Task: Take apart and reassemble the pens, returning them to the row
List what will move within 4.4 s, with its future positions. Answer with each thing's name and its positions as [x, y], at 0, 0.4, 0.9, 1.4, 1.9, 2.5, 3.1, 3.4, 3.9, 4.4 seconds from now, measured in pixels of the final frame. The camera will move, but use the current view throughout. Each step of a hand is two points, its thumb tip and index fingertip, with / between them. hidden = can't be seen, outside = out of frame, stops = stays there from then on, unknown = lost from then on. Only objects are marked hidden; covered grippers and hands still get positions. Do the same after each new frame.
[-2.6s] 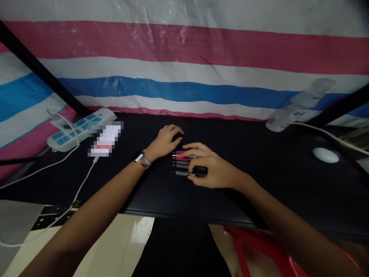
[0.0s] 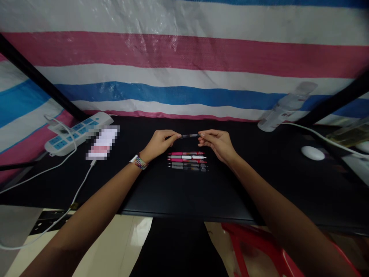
gray and black pen: [189, 135] [189, 132] [189, 131] [196, 129] [197, 128] [200, 128] [188, 134] stops
left hand: [182, 135]/[182, 140] [181, 134]/[180, 128] [179, 134]/[177, 131] [171, 128]/[171, 126] [171, 127]/[170, 125] [170, 128]/[170, 125] [176, 128]/[173, 140] [179, 131]/[178, 130] [179, 133]/[179, 124] [180, 134]/[181, 132]
right hand: [200, 133]/[199, 133] [203, 131]/[202, 131] [203, 130]/[203, 131] [207, 129]/[207, 129] [209, 130]/[208, 128] [211, 129]/[211, 127] [202, 134]/[202, 132] stops

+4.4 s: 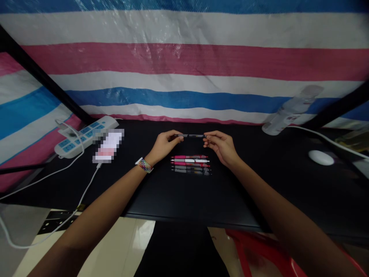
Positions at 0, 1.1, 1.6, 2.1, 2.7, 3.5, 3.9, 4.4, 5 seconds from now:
gray and black pen: [193, 135] [192, 134] [192, 134] [192, 132] [192, 133] [191, 131] [192, 132] [193, 132] [192, 146]
left hand: [183, 138]/[184, 135] [185, 136]/[186, 132] [185, 136]/[185, 132] [184, 135]/[183, 131] [185, 136]/[184, 132] [183, 132]/[182, 129] [184, 133]/[183, 131] [182, 132]/[181, 133] [185, 146]/[183, 147]
right hand: [205, 136]/[205, 134] [210, 133]/[205, 131] [212, 134]/[206, 127] [210, 133]/[205, 126] [209, 132]/[208, 127] [210, 131]/[204, 127] [209, 133]/[205, 126] [207, 133]/[203, 127] [200, 150]/[198, 145]

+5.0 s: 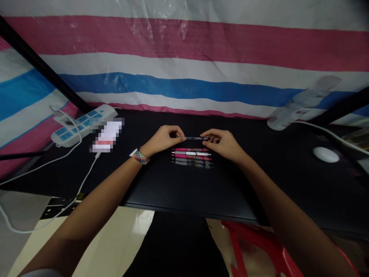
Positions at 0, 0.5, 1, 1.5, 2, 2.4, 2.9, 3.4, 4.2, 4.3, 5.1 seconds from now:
gray and black pen: [194, 138] [193, 146] stops
gray and black pen: [192, 164] [192, 164] [192, 164] [192, 164] [192, 164] [192, 164] [188, 169] [196, 142] [191, 127] stops
left hand: [186, 139]/[184, 140] [186, 144]/[183, 146] [184, 141]/[184, 144] [180, 135]/[183, 136] [184, 136]/[185, 135] [182, 135]/[186, 137] [180, 134]/[185, 137] [192, 137]/[194, 139] [182, 120]/[179, 135] [186, 125]/[184, 126] [183, 124]/[179, 125]
right hand: [202, 143]/[200, 137] [202, 145]/[199, 145] [203, 147]/[200, 147] [209, 141]/[204, 139] [201, 145]/[196, 140] [201, 146]/[195, 141] [194, 172]/[187, 168] [203, 144]/[198, 144] [201, 126]/[200, 126] [201, 126]/[201, 126] [203, 125]/[203, 124]

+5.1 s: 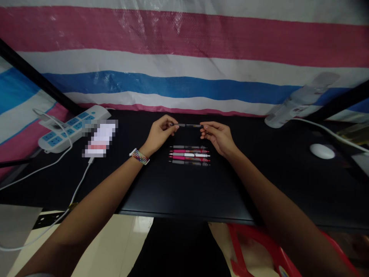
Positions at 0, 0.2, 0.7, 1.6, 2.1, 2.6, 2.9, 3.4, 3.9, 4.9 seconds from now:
gray and black pen: [189, 125] [188, 127] [190, 125] [200, 122] [200, 122] [202, 121] [202, 121] [200, 122] [190, 126] [189, 126]
left hand: [180, 124]/[176, 125] [176, 118]/[172, 133] [175, 119]/[173, 130] [171, 120]/[170, 119] [170, 113]/[168, 125] [171, 121]/[170, 117] [171, 121]/[170, 117] [174, 123]/[173, 119] [181, 125]/[179, 121] [181, 129]/[180, 117]
right hand: [201, 125]/[200, 124] [201, 126]/[200, 124] [203, 124]/[202, 123] [210, 121]/[209, 121] [211, 124]/[210, 120] [213, 122]/[212, 120] [213, 122]/[212, 121] [210, 123]/[210, 121] [203, 126]/[202, 124] [202, 126]/[202, 124]

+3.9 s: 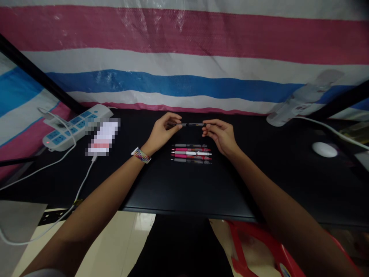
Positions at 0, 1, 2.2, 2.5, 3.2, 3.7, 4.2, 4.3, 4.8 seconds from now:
right hand: [204, 125]/[204, 122] [204, 125]/[203, 122] [210, 123]/[205, 119] [211, 123]/[205, 119] [211, 122]/[205, 118] [211, 122]/[208, 118] stops

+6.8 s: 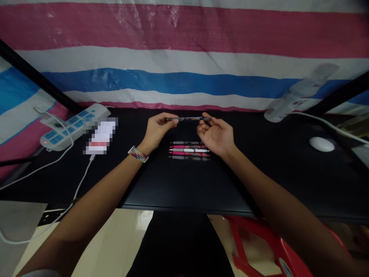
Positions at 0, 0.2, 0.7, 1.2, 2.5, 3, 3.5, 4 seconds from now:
gray and black pen: [189, 119] [189, 119] [189, 118] [188, 133] [185, 141] stops
left hand: [179, 120]/[177, 117] [180, 122]/[178, 119] [181, 123]/[178, 119] [183, 132]/[181, 132] [183, 130]/[186, 133] [181, 128]/[185, 134] [181, 127]/[185, 132] [179, 125]/[182, 130]
right hand: [209, 117]/[205, 113] [211, 116]/[206, 113] [211, 114]/[206, 115] [198, 131]/[196, 131] [202, 130]/[201, 123] [200, 132]/[201, 122] [198, 134]/[197, 124] [182, 156]/[180, 162]

